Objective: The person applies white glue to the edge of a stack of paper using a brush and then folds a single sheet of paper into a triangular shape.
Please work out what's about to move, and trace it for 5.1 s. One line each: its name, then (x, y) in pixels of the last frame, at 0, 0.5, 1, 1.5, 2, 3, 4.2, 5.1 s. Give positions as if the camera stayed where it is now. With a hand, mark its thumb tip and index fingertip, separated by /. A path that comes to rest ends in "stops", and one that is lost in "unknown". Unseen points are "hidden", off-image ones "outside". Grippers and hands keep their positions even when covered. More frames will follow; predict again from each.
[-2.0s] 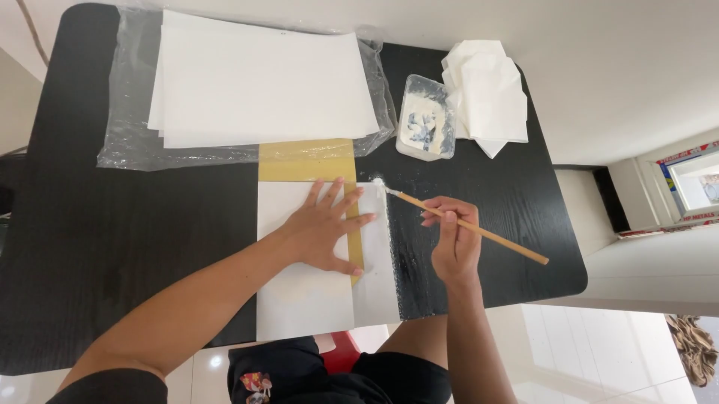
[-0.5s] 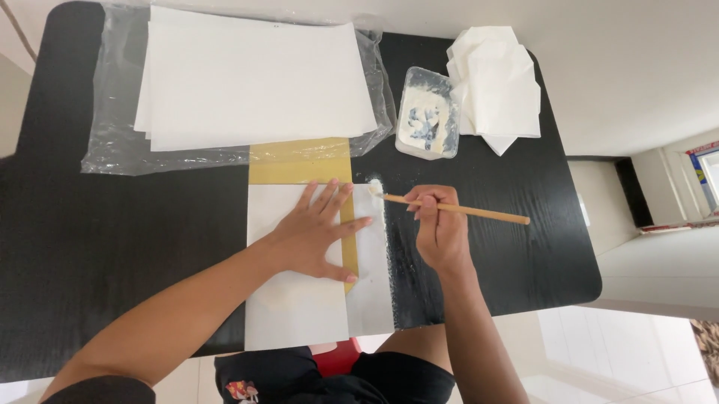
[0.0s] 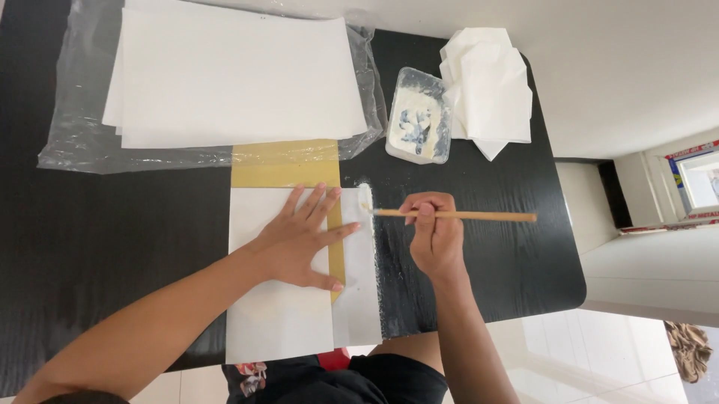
long wooden-handled glue brush: (451, 214) (443, 216) (439, 213) (455, 177) (441, 146) (452, 220) (463, 232) (471, 277)
left hand: (345, 292)/(356, 230) (344, 278)/(355, 225) (346, 276)/(356, 227) (345, 280)/(354, 228) (347, 285)/(354, 220) (349, 287)/(344, 201) stops
right hand: (427, 202)/(415, 208) (427, 204)/(412, 209) (423, 202)/(412, 206) (435, 172)/(421, 172) (426, 148)/(410, 150) (426, 212)/(409, 222) (443, 224)/(426, 223) (427, 258)/(425, 254)

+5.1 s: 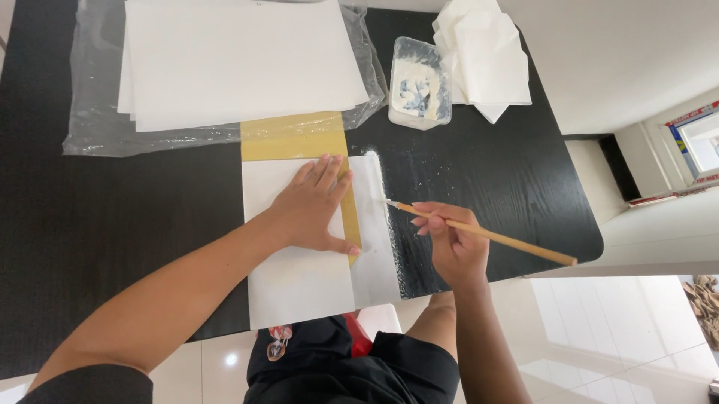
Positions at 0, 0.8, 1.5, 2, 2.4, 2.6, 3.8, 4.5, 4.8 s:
long wooden-handled glue brush: (477, 230) (472, 224) (457, 185) (449, 184) (456, 178) (483, 184) (519, 279) (532, 281) (501, 295)
right hand: (433, 216)/(431, 214) (431, 209)/(425, 209) (421, 170)/(412, 169) (413, 172)/(405, 175) (424, 194)/(418, 207) (447, 193)/(432, 208) (448, 256)/(449, 253) (457, 285)/(450, 282) (439, 277)/(436, 275)

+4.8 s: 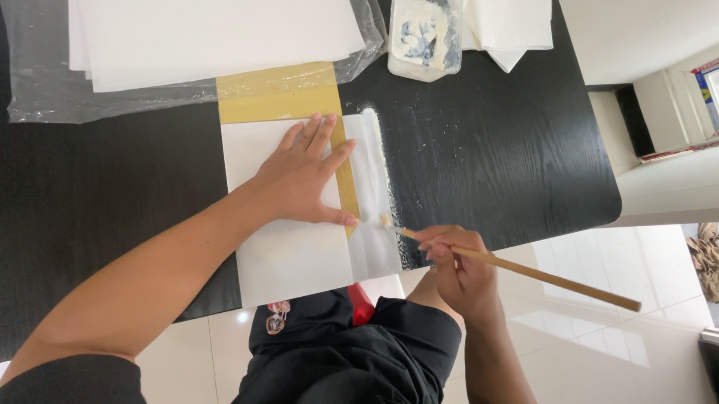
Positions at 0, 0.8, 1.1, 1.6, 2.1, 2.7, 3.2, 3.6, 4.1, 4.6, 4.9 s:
long wooden-handled glue brush: (508, 265) (547, 294) (506, 288) (559, 273) (563, 183) outside outside outside outside outside outside
right hand: (441, 246)/(438, 244) (456, 263)/(460, 260) (430, 263)/(431, 259) (462, 262)/(457, 263) (476, 190)/(471, 191) outside outside outside outside outside outside

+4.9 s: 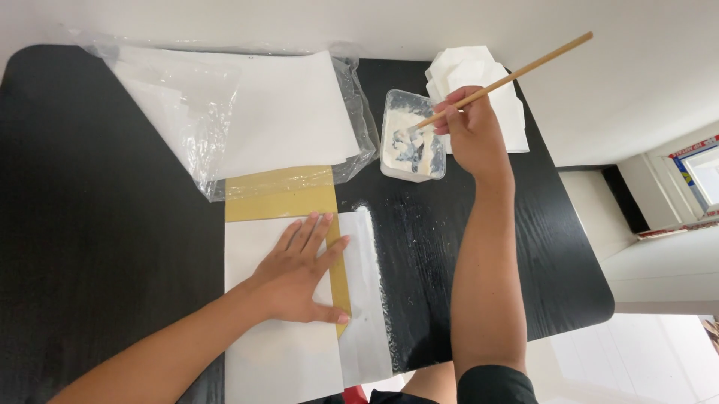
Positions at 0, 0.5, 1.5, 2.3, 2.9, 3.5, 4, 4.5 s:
long wooden-handled glue brush: (499, 83) (490, 91) (482, 90) (482, 92) (483, 94) (543, 344) outside outside
right hand: (453, 108)/(452, 101) (445, 111)/(445, 106) (446, 105)/(446, 103) (442, 108)/(445, 109) (448, 112)/(452, 104) (463, 328)/(468, 324) (467, 390)/(466, 386) (448, 403)/(443, 395)

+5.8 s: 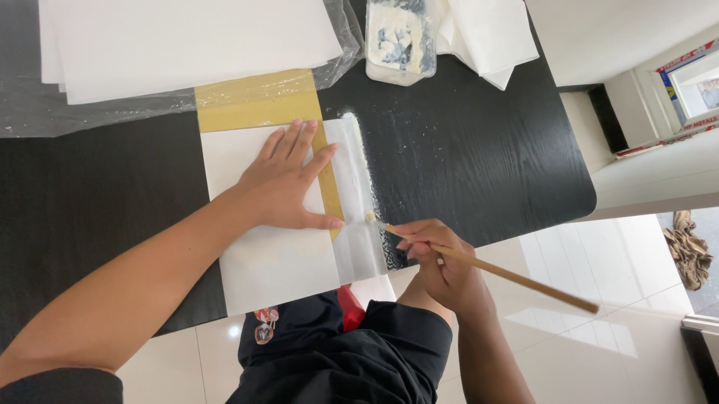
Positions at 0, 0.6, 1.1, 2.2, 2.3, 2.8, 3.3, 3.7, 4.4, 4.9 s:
long wooden-handled glue brush: (481, 264) (480, 181) (425, 114) (429, 139) (434, 151) (470, 212) (475, 210) (443, 145) (428, 54) (434, 130)
right hand: (419, 243)/(411, 241) (438, 213)/(427, 221) (395, 145)/(392, 156) (380, 136)/(373, 138) (384, 149)/(377, 150) (412, 214)/(405, 218) (433, 242)/(419, 252) (410, 174)/(404, 185) (381, 81)/(377, 89) (382, 130)/(376, 133)

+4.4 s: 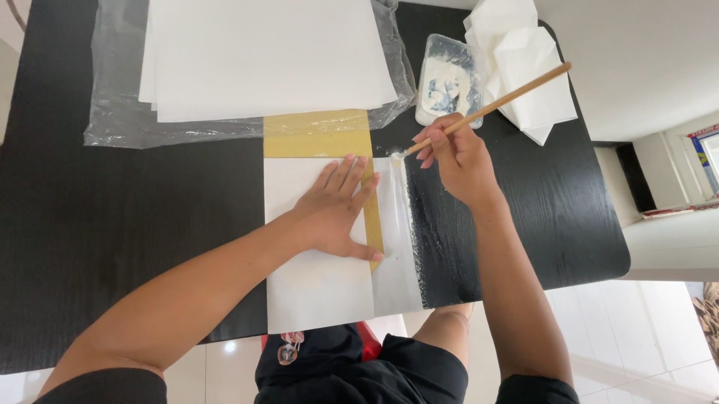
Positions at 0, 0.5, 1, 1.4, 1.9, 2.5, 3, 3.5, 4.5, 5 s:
long wooden-handled glue brush: (483, 111) (483, 181) (509, 245) (497, 271) (534, 284) (520, 233) (496, 153) (490, 107) (513, 229) (516, 248)
right hand: (435, 131)/(430, 136) (433, 175)/(426, 177) (455, 251)/(445, 256) (457, 297)/(449, 306) (474, 283)/(461, 286) (484, 259)/(467, 268) (453, 179)/(444, 189) (441, 126)/(433, 134) (462, 243)/(452, 250) (477, 274)/(462, 285)

